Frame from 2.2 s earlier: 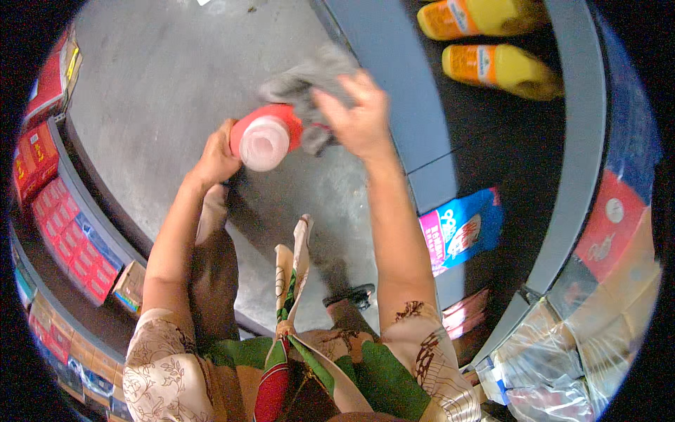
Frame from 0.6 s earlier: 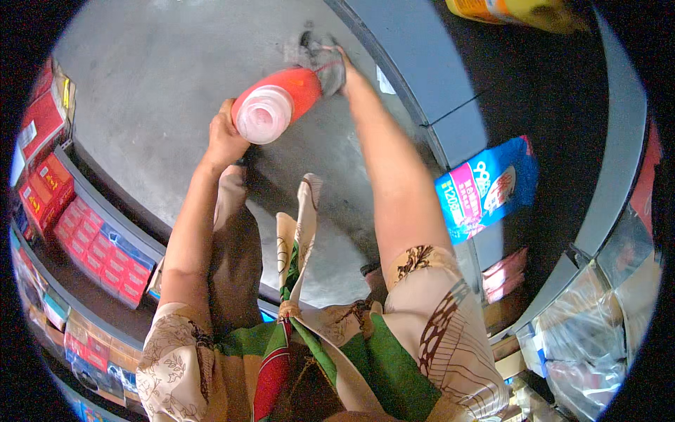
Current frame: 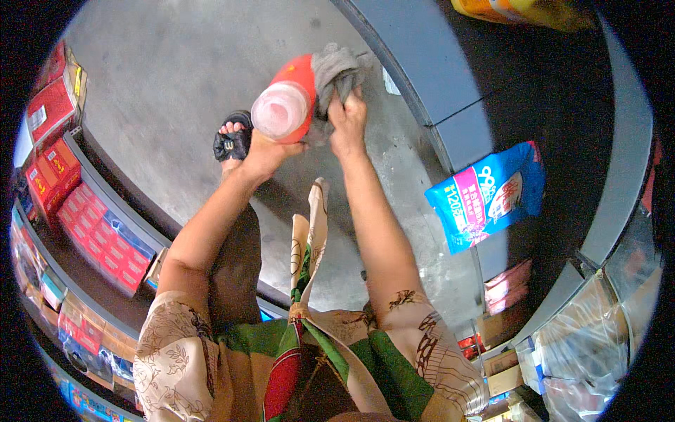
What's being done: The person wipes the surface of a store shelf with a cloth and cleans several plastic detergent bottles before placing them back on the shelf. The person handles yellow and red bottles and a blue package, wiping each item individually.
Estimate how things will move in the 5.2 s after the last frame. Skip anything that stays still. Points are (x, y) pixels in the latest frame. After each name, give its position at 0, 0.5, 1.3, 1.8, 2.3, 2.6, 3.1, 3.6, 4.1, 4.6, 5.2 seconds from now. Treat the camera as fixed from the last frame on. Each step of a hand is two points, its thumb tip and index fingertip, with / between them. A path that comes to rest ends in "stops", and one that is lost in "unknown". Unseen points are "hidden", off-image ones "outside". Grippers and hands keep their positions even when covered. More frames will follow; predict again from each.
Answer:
red detergent bottle: (288, 97) (310, 89) (307, 86) (312, 92) (296, 102) (304, 117) (334, 74) (316, 66) (297, 78) (278, 90) (290, 66)
gray cleaning cloth: (337, 74) (349, 123) (348, 78) (362, 90) (333, 123) (315, 60) (370, 80) (368, 60) (309, 55) (320, 63) (334, 44)
left hand: (304, 141)/(299, 117) (295, 149)/(297, 123) (288, 134)/(308, 93) (292, 127)/(300, 89) (259, 169)/(268, 124) (262, 172)/(268, 127) (315, 106)/(285, 54) (302, 98)/(290, 50) (287, 102)/(286, 65) (302, 103)/(303, 65) (277, 91)/(266, 39)
right hand: (333, 95)/(329, 94) (341, 137)/(343, 126) (329, 126)/(325, 97) (307, 144)/(335, 94) (312, 155)/(315, 117) (314, 80)/(324, 76) (373, 72)/(372, 64) (331, 62)/(341, 44) (290, 103)/(295, 54) (314, 82)/(311, 48) (334, 25)/(345, 3)

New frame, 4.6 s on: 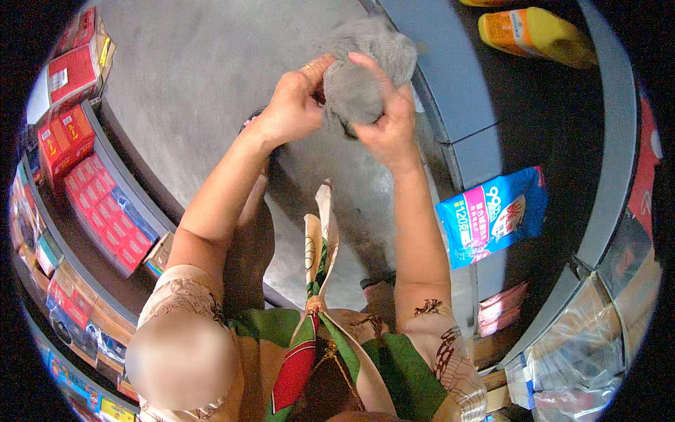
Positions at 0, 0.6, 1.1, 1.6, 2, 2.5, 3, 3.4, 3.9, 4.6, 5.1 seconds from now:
red detergent bottle: (322, 90) (345, 72) (295, 39) (310, 32) (294, 41) (296, 42) (290, 36) (288, 36) (296, 73) (297, 80) (304, 75)
gray cleaning cloth: (367, 72) (377, 56) (322, 41) (310, 35) (335, 41) (361, 62) (320, 26) (351, 31) (354, 21) (341, 96) (332, 90)
left hand: (342, 105)/(348, 71) (320, 90)/(318, 41) (271, 52)/(254, 34) (257, 48)/(243, 42) (242, 72)/(232, 47) (235, 86)/(228, 55) (241, 73)/(232, 46) (238, 60)/(227, 55) (246, 132)/(237, 91) (259, 145)/(246, 103) (260, 135)/(250, 95)
right hand: (359, 87)/(361, 57) (380, 39)/(392, 21) (307, 91)/(304, 54) (293, 63)/(307, 28) (331, 62)/(329, 40) (371, 70)/(366, 50) (318, 27)/(322, 14) (343, 38)/(347, 27) (339, 35)/(343, 36) (334, 67)/(345, 63) (339, 73)/(335, 67)

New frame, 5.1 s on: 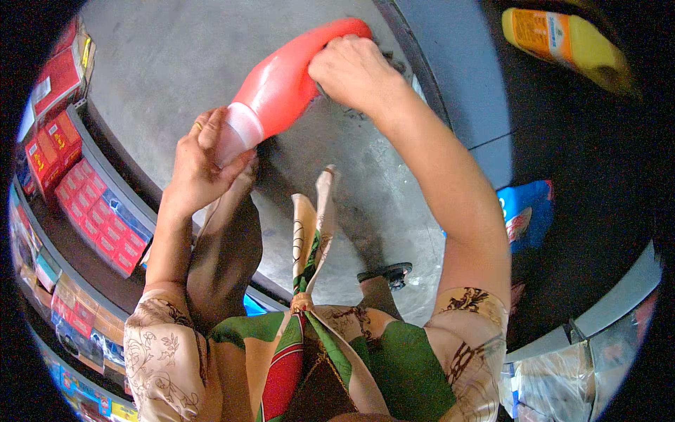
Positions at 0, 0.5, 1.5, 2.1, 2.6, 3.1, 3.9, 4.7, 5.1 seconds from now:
red detergent bottle: (287, 82) (304, 75) hidden (547, 170) (560, 162) stops
gray cleaning cloth: (325, 91) (336, 114) hidden (456, 126) (468, 156) (460, 98) (447, 278) (468, 362) (458, 345)
left hand: (241, 151)/(226, 107) (252, 147)/(230, 106) (539, 288)/(557, 286) (533, 268)/(581, 237) (590, 182)/(592, 169) (438, 232)/(459, 210) (345, 280)/(342, 268) outside (378, 353)/(372, 347)
right hand: (333, 70)/(329, 63) (296, 120)/(299, 108) (490, 148)/(477, 118) (530, 177)/(517, 147) (514, 130)/(512, 112) (457, 77)/(484, 47) (453, 295)/(464, 273) (473, 367)/(481, 355) (466, 351)/(474, 336)

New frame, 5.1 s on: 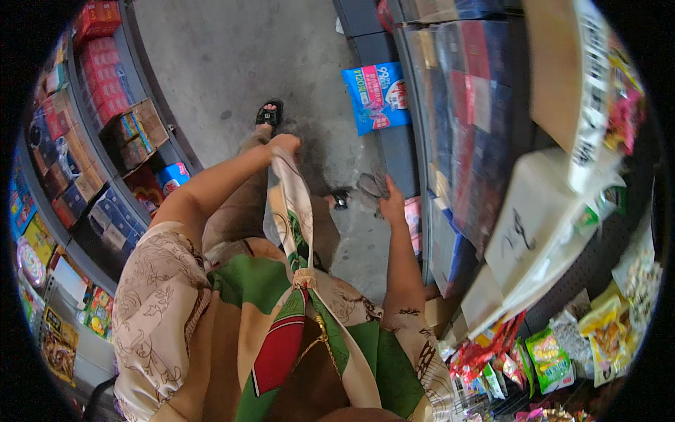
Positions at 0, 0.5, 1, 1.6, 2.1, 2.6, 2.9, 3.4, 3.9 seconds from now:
gray cleaning cloth: (372, 188) (366, 74) (375, 67) (402, 145) (363, 82) (377, 138) (351, 96) (399, 137) (377, 95)
blue detergent bag: (378, 97) (378, 97) (366, 87) (362, 92) (360, 94) (360, 92) (368, 92) (362, 93) (355, 93)
left hand: (295, 158)/(290, 153) (352, 95)/(350, 96) (345, 94)/(346, 96) (335, 90)/(335, 91) (317, 71)/(340, 78) (332, 84)/(336, 82) (333, 87)/(333, 86) (329, 89)/(331, 89) (327, 87)/(331, 87)
right hand: (382, 197)/(386, 175) (366, 92)/(360, 76) (379, 91)/(372, 75) (404, 143)/(415, 134) (342, 82)/(338, 71) (370, 148)/(367, 140) (351, 106)/(350, 92) (409, 140)/(420, 132) (390, 110)/(406, 100)

